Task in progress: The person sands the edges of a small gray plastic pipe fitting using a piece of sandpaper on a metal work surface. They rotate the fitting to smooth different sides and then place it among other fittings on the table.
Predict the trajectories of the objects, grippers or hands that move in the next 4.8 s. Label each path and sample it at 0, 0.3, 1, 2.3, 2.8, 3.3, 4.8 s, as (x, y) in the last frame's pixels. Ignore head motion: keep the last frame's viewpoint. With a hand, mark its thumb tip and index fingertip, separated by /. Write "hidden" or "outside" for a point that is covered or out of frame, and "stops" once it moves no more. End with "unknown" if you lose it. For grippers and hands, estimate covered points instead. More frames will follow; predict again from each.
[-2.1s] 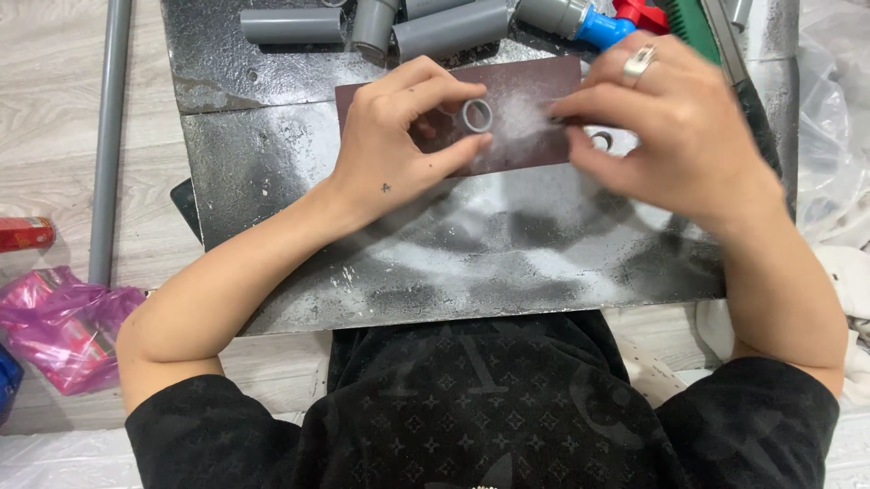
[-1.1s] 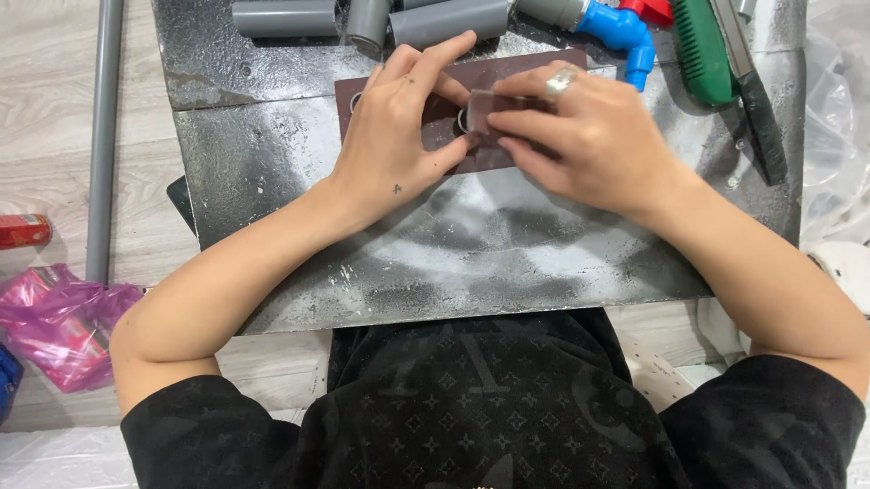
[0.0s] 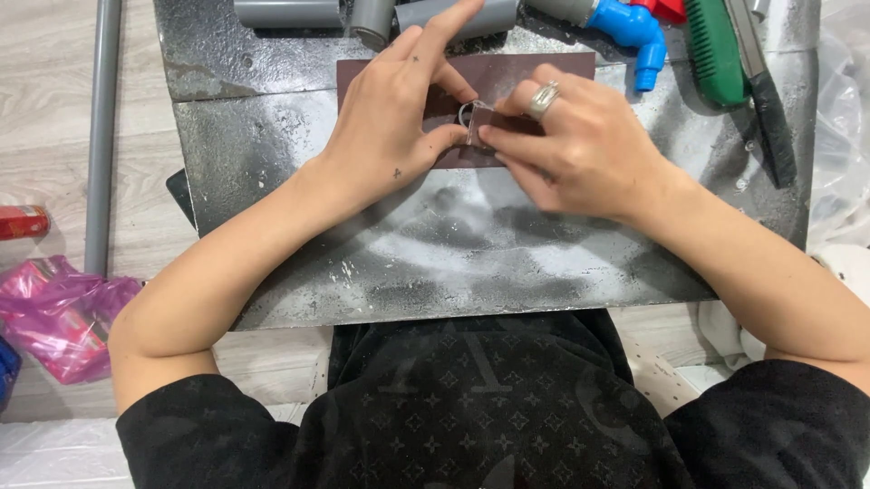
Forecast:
left hand: (458, 135)/(475, 4) (460, 139)/(473, 5) (458, 146)/(476, 4) (449, 146)/(479, 18) (449, 148)/(482, 22) (454, 154)/(486, 28) (463, 143)/(477, 12)
right hand: (504, 139)/(485, 134) (512, 138)/(487, 122) (504, 145)/(484, 129) (503, 152)/(480, 139) (507, 152)/(486, 136) (511, 159)/(488, 133) (524, 139)/(499, 130)

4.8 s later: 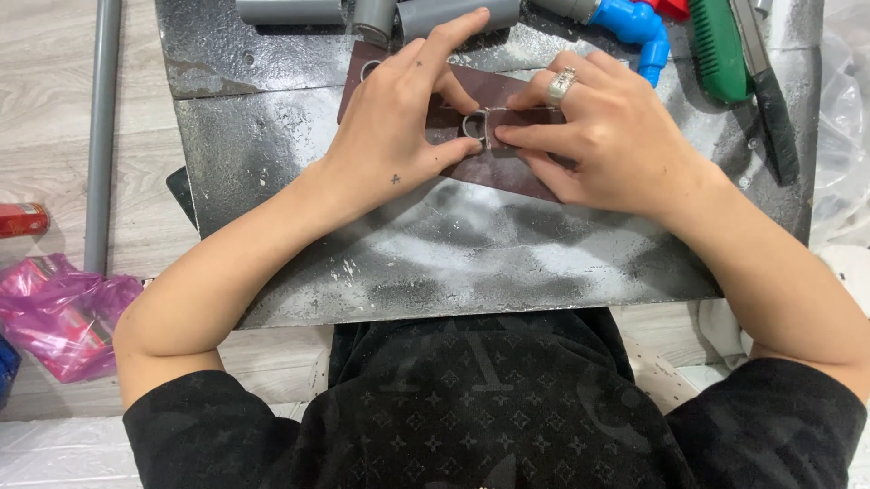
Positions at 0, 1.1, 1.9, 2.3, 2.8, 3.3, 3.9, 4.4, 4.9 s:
small gray plastic pipe ring: (476, 126) (476, 129) (478, 118) (477, 110) (481, 97) (482, 15) outside (508, 53) (520, 51)
small folded sandpaper piece: (510, 126) (502, 122) (505, 110) (514, 110) (559, 64) (550, 78) (549, 66) (556, 51) (572, 55)
maroon sandpaper sheet: (465, 124) (473, 122) (468, 111) (468, 103) (471, 76) stops
left hand: (466, 143)/(483, 13) (462, 147)/(484, 16) (466, 137)/outside (460, 133)/outside (472, 117)/outside (472, 31)/outside (485, 28)/outside (492, 70)/outside (501, 56)/outside
right hand: (528, 140)/(502, 131) (521, 141)/(493, 128) (519, 131)/(492, 121) (536, 134)/(508, 121) (568, 85)/(545, 51) (549, 107)/(545, 71) (556, 96)/(548, 65) (533, 49)/(522, 9) (544, 45)/(540, 36)

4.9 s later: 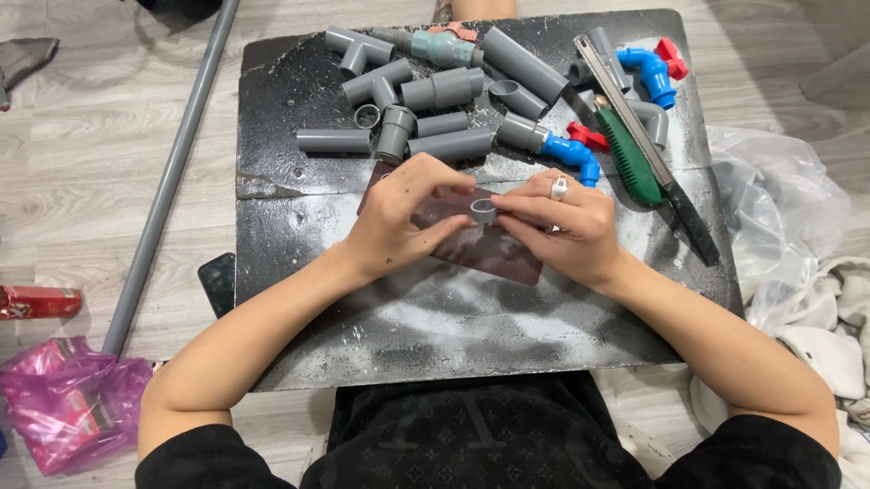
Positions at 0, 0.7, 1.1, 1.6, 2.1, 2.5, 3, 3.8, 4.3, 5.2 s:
small gray plastic pipe ring: (484, 211) (484, 211) (481, 209) (483, 213) (473, 207) (468, 214) (468, 217) (463, 216) stops
small folded sandpaper piece: (514, 213) (519, 211) (517, 209) (513, 210) (502, 215) (505, 208) (492, 215) (488, 212) (495, 228) (485, 224)
left hand: (474, 213)/(479, 177) (469, 204)/(470, 206) (468, 202)/(467, 205) (470, 206)/(470, 209) (465, 201)/(459, 205) (468, 229)/(462, 193) (461, 226)/(478, 174) (454, 227)/(472, 166) (454, 230)/(472, 166) (448, 232)/(465, 166)
right hand: (498, 208)/(494, 204) (501, 200)/(498, 190) (503, 201)/(497, 188) (498, 202)/(494, 186) (499, 225)/(507, 218) (504, 222)/(506, 208) (488, 231)/(486, 218) (476, 220)/(474, 203) (476, 232)/(484, 218) (469, 227)/(472, 216)

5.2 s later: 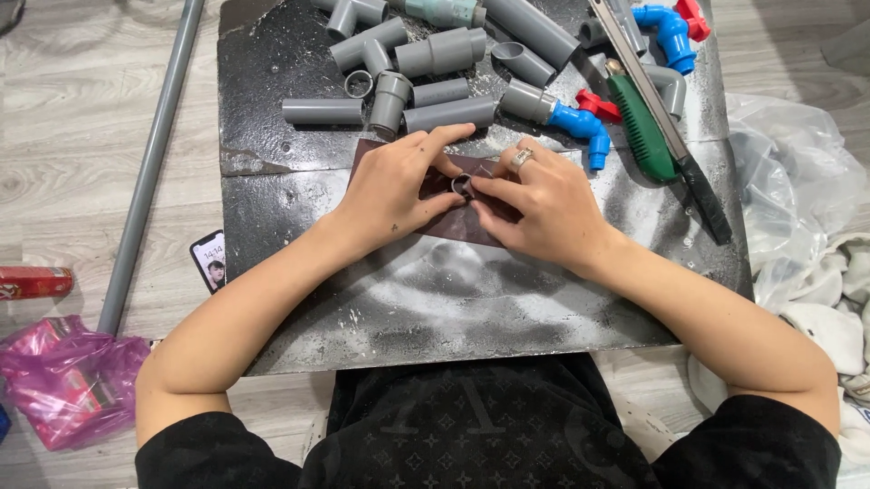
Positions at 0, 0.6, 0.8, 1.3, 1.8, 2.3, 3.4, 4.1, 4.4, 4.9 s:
small gray plastic pipe ring: (462, 185) (460, 188) (461, 189) (465, 192) (467, 200) (470, 201) (467, 195) stops
right hand: (474, 198)/(477, 185) (467, 195)/(473, 182) (467, 192)/(470, 180) (469, 205)/(474, 193) (489, 197)/(485, 184) (485, 216)/(479, 190) (482, 206)/(478, 185) (474, 207)/(475, 186) (477, 219)/(478, 196) (481, 214)/(480, 192)

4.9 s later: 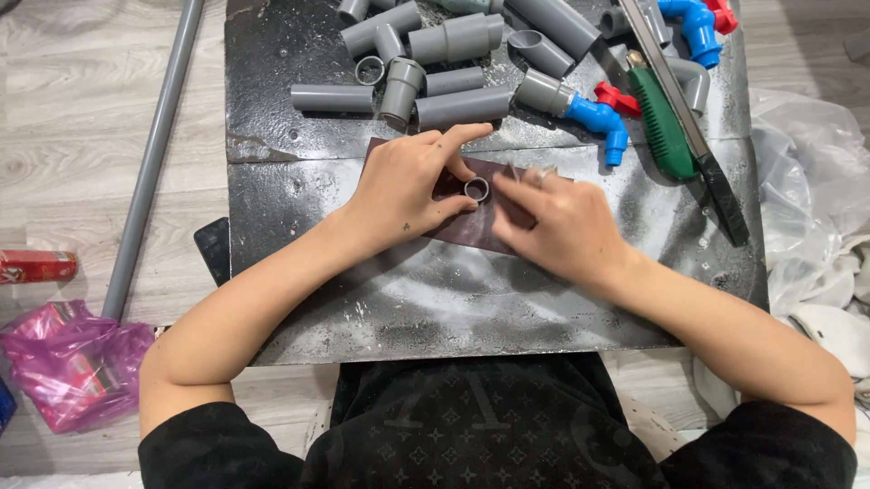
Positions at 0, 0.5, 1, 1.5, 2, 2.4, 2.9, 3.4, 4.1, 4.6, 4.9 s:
left hand: (464, 205)/(487, 127) (464, 207)/(488, 125) (462, 206)/(488, 125) (464, 212)/(486, 134) (462, 214)/(485, 136) (462, 210)/(484, 133) (463, 215)/(486, 133) (462, 212)/(483, 138) (463, 215)/(485, 141) (462, 217)/(491, 135) (464, 225)/(484, 110)
right hand: (494, 205)/(494, 183) (487, 199)/(484, 178) (491, 202)/(493, 186) (489, 206)/(493, 187) (485, 202)/(486, 183) (485, 206)/(484, 186) (489, 218)/(490, 200) (483, 204)/(482, 186) (487, 203)/(486, 182) (502, 200)/(494, 177) (519, 200)/(498, 179)

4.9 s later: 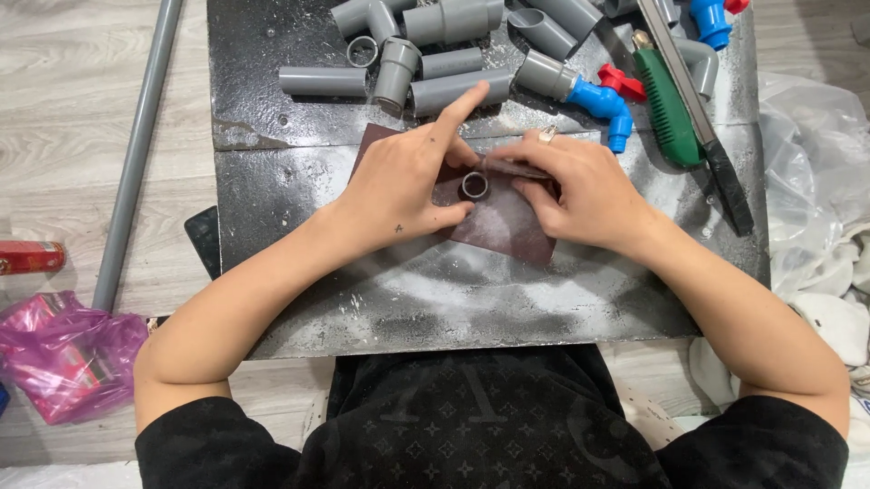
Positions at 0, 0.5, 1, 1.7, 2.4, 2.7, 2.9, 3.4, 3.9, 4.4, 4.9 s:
left hand: (460, 209)/(480, 84) (467, 202)/(488, 104) (466, 202)/(489, 106) (464, 204)/(488, 106) (464, 203)/(487, 108) (464, 205)/(487, 110) (466, 204)/(489, 109) (461, 202)/(485, 111) (463, 205)/(486, 110) stops
right hand: (518, 182)/(496, 159) (508, 179)/(489, 145) (507, 178)/(488, 147) (504, 181)/(483, 146) (502, 178)/(482, 152) (507, 178)/(488, 152) (502, 180)/(484, 153) (506, 176)/(488, 143) (504, 185)/(485, 160) stops

